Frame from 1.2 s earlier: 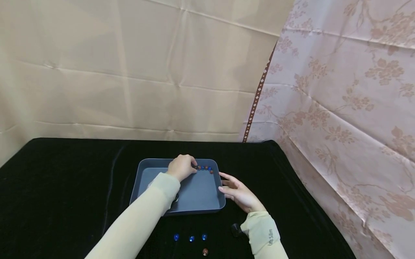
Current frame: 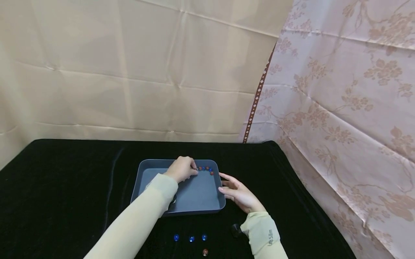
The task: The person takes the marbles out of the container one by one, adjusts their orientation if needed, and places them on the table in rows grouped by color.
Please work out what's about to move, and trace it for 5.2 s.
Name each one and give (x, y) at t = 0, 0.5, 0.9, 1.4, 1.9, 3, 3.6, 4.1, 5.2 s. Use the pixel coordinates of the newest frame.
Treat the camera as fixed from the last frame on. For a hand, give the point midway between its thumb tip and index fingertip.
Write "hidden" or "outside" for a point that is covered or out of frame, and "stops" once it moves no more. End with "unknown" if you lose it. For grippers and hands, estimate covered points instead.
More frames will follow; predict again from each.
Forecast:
amber glass marble: hidden hidden hidden hidden (197, 170) (191, 184) (194, 195) (193, 206) (192, 230)
left hand: (198, 172) (202, 167) (203, 167) (202, 168) (200, 171) (194, 187) (197, 197) (198, 209) (197, 234)

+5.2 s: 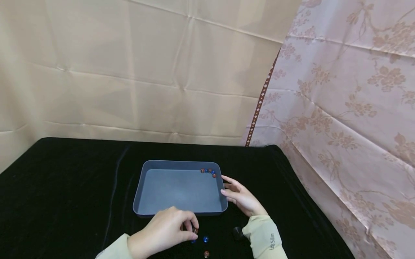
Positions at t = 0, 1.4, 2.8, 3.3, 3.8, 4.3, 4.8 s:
amber glass marble: (195, 231) (193, 251) stops
left hand: (200, 234) (197, 255) (196, 255) (196, 254) (196, 252) (198, 245) (201, 224)

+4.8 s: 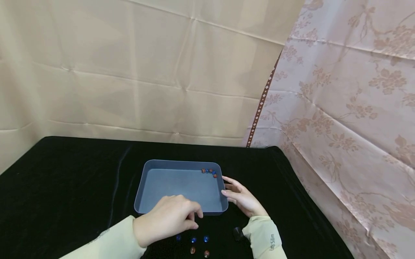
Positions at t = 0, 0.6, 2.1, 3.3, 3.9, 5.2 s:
left hand: (201, 223) (208, 197) (209, 161) (209, 168) (208, 171) (204, 174)

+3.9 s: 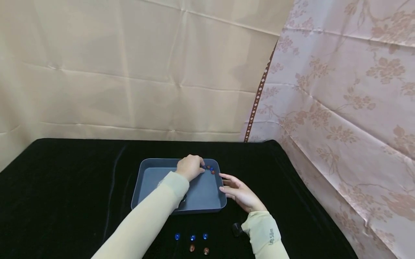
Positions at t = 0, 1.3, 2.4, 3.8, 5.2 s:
amber glass marble: hidden (200, 167) hidden (198, 167) (185, 220)
left hand: (205, 168) (201, 172) (204, 164) (200, 171) (188, 222)

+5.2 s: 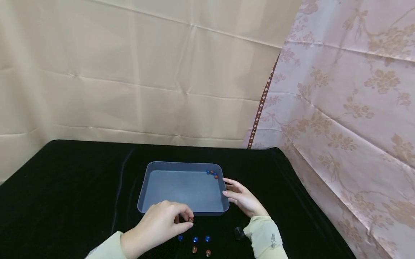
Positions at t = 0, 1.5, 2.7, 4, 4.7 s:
amber glass marble: (191, 219) (183, 246) stops
left hand: (194, 222) (186, 248) (182, 246) (202, 174) (205, 167)

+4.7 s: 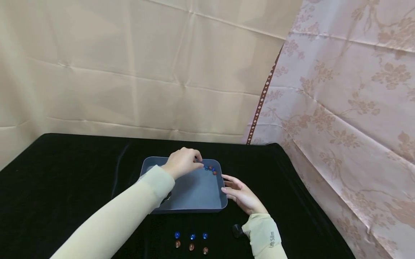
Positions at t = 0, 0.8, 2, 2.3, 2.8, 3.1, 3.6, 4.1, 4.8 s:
left hand: (203, 163) (206, 165) (208, 168) (209, 168) (210, 171) (211, 172) (212, 170) (214, 165) (213, 166)

